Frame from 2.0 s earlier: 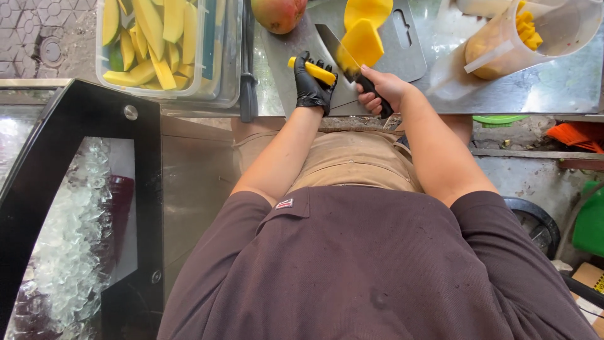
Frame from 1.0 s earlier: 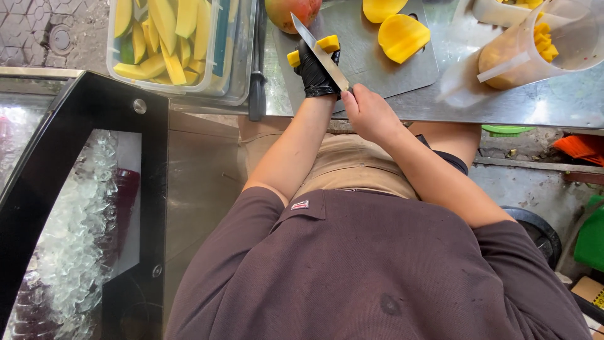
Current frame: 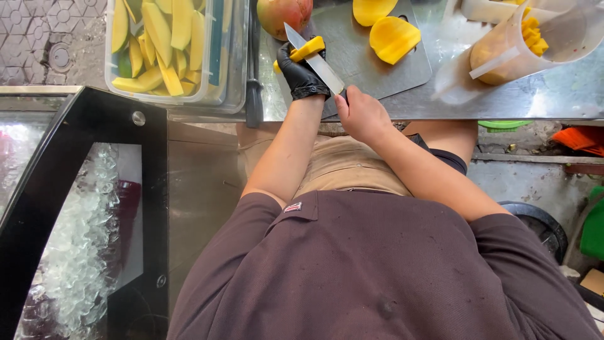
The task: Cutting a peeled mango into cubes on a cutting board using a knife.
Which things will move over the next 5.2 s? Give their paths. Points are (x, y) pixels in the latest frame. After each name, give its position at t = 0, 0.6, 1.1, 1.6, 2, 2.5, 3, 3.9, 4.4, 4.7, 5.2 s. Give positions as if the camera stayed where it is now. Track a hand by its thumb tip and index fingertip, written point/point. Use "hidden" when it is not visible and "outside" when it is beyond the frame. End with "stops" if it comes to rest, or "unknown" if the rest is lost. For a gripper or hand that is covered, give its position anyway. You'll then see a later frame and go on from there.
kitchen knife with black handle: (326, 73) (343, 62) (359, 54) (356, 83) (331, 73) (343, 75) (328, 57) (314, 68) (302, 55) (312, 67) (308, 61)
peeled mango core with pit: (302, 52) (314, 50) (311, 57) (328, 47) (338, 55) (333, 59) (339, 70) (334, 72) (327, 71) (313, 68) (314, 74)
left hand: (284, 46)/(296, 39) (289, 43)/(306, 38) (316, 49)/(312, 41) (347, 72)/(328, 33) (350, 79)/(339, 40) (343, 85)/(341, 46) (345, 97)/(343, 44) (318, 50)/(327, 46) (316, 55)/(322, 55) (306, 50)/(318, 47) (305, 61)/(313, 72)
right hand: (337, 96)/(349, 98) (349, 69)/(348, 86) (369, 59)/(361, 79) (373, 102)/(385, 103) (354, 92)/(370, 92) (359, 94)/(375, 94) (354, 79)/(356, 58) (346, 98)/(351, 50) (333, 81)/(328, 41) (337, 84)/(333, 44) (329, 87)/(323, 53)

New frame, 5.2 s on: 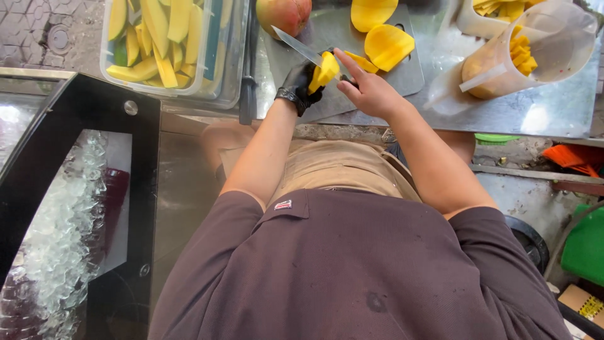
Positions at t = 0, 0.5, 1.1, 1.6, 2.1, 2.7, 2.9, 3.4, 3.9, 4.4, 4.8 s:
kitchen knife with black handle: (319, 59) (326, 36) (355, 29) (409, 52) (449, 76) (441, 74) (446, 76) (439, 70) (427, 70) (428, 69) (422, 66)
peeled mango core with pit: (323, 73) (331, 64) (312, 66) (329, 65) hidden hidden hidden hidden hidden hidden hidden
bunch of cut mango pieces: (362, 62) (362, 62) (362, 62) (362, 62) (362, 62) (362, 62) (368, 43) (331, 57) (336, 60) (321, 41) (326, 30)
thin mango strip: hidden hidden (341, 46) (321, 40) (321, 40) (332, 34) (335, 33) (343, 29) (328, 33) (320, 33) (325, 23)
left hand: (314, 59)/(321, 71) (323, 45)/(333, 48) (318, 53)/(308, 43) (345, 52)/(336, 41) (350, 19)/outside (371, 72)/(356, 42) (366, 55)/(359, 37) (336, 31)/(337, 23) (333, 68)/(332, 51) (331, 51)/(306, 33) (328, 48)/(323, 12)
right hand: (338, 87)/(335, 53) (342, 67)/(344, 31) (354, 59)/(354, 25) (397, 96)/(427, 63) (421, 123)/(456, 99) (414, 113)/(450, 89) (419, 118)/(457, 93) (414, 112)/(449, 86) (403, 113)/(439, 85) (402, 111)/(439, 82) (398, 112)/(436, 83)

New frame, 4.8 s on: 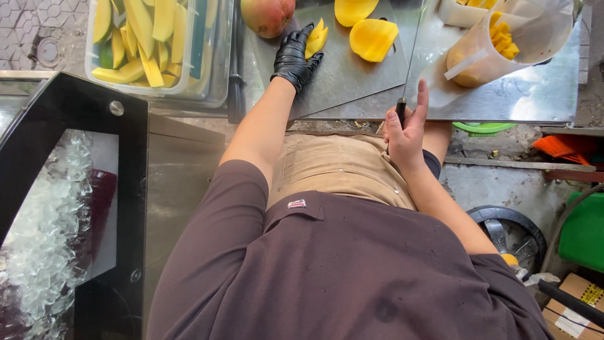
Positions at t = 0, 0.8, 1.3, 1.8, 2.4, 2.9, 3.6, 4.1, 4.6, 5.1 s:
kitchen knife with black handle: (409, 68) (440, 77) (448, 73) (450, 82) (462, 85) (374, 89) (344, 76) (339, 73) (338, 79) (338, 83)
bunch of cut mango pieces: (316, 40) (317, 43) (316, 45) (316, 46) (313, 45) (321, 58) (323, 66) (317, 68) stops
thin mango strip: (314, 33) (316, 37) (315, 39) (314, 40) (312, 39) (320, 53) hidden hidden hidden hidden
left hand: (319, 56)/(312, 23) (320, 57)/(312, 28) (319, 58)/(312, 30) (319, 58)/(311, 31) (317, 58)/(308, 30) (320, 71)/(317, 41) (327, 77)/(317, 57) (322, 83)/(305, 54) (321, 82)/(308, 60) (320, 86)/(302, 58)
right hand: (389, 113)/(424, 83) (414, 115)/(452, 91) (419, 116)/(460, 93) (423, 123)/(464, 99) (430, 130)/(475, 107) (385, 121)/(385, 104) (358, 103)/(349, 75) stops

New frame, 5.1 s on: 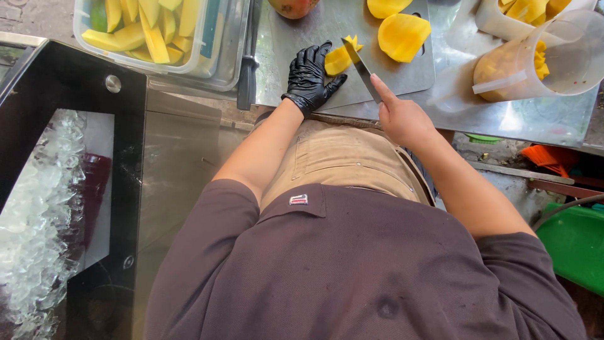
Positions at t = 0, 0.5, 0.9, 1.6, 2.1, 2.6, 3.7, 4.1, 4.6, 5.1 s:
kitchen knife with black handle: (366, 77) (362, 79) (362, 79) (359, 79) (367, 74) (368, 93) (359, 81) (368, 70) (368, 67) (356, 76)
bunch of cut mango pieces: (341, 58) (341, 54) (338, 58) (339, 53) (339, 54) (350, 47) (341, 50) (353, 40) (348, 43) (348, 43)
left hand: (343, 76)/(328, 42) (338, 71)/(328, 45) (340, 75)/(327, 45) (335, 71)/(326, 48) (341, 70)/(325, 41) (332, 44)/(337, 25) (333, 59)/(326, 50) (323, 66)/(318, 45) (331, 68)/(322, 51) (330, 59)/(321, 53)
right hand: (383, 106)/(376, 72) (378, 106)/(370, 72) (380, 108)/(372, 74) (377, 105)/(368, 73) (383, 104)/(377, 72) (389, 119)/(378, 91) (375, 102)/(367, 72) (379, 102)/(373, 71) (379, 101)/(373, 68) (372, 105)/(362, 76)

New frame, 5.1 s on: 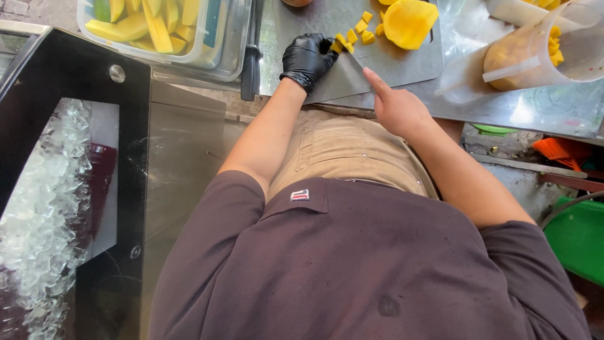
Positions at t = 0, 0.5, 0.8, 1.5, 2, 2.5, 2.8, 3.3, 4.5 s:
kitchen knife with black handle: (362, 69) (368, 69) (369, 73) (381, 70) (373, 89) (362, 73) (363, 71) (354, 66) (359, 69)
left hand: (335, 52)/(326, 45) (340, 42)/(329, 39) (339, 49)/(327, 39) (357, 40)/(348, 28) (319, 62)/(314, 29) (316, 68)/(314, 49) (317, 65)/(314, 45) (327, 68)/(322, 42) (333, 60)/(326, 48)
right hand: (379, 99)/(368, 69) (382, 96)/(377, 68) (381, 101)/(373, 73) (385, 103)/(374, 78) (390, 110)/(383, 84) (375, 105)/(368, 78) (378, 101)/(371, 72) (366, 99)/(359, 72) (377, 97)/(366, 67)

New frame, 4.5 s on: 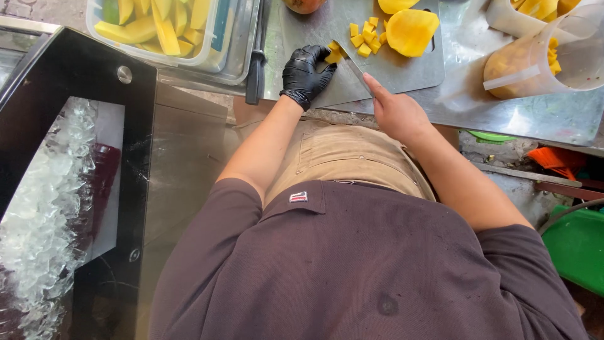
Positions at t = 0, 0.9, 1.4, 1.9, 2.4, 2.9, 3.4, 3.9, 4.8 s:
kitchen knife with black handle: (360, 76) (369, 85) (364, 84) (368, 87) (368, 87) (365, 85) (391, 90) (405, 96) (371, 87)
bunch of cut mango pieces: (365, 37) (365, 37) (365, 37) (365, 37) (365, 37) (365, 37) (359, 42) (384, 39) (372, 41)
left hand: (334, 66)/(328, 54) (335, 54)/(333, 42) (342, 69)/(332, 60) (341, 69)/(328, 64) (340, 69)/(328, 65) (341, 64)/(331, 55) (334, 54)/(327, 43) (385, 47)/(386, 24) (375, 42)/(370, 24)
right hand: (376, 103)/(366, 74) (387, 113)/(379, 84) (386, 111)/(374, 83) (389, 112)/(378, 83) (387, 110)/(376, 82) (381, 103)/(372, 75) (401, 123)/(398, 96) (414, 134)/(411, 108) (372, 95)/(376, 71)

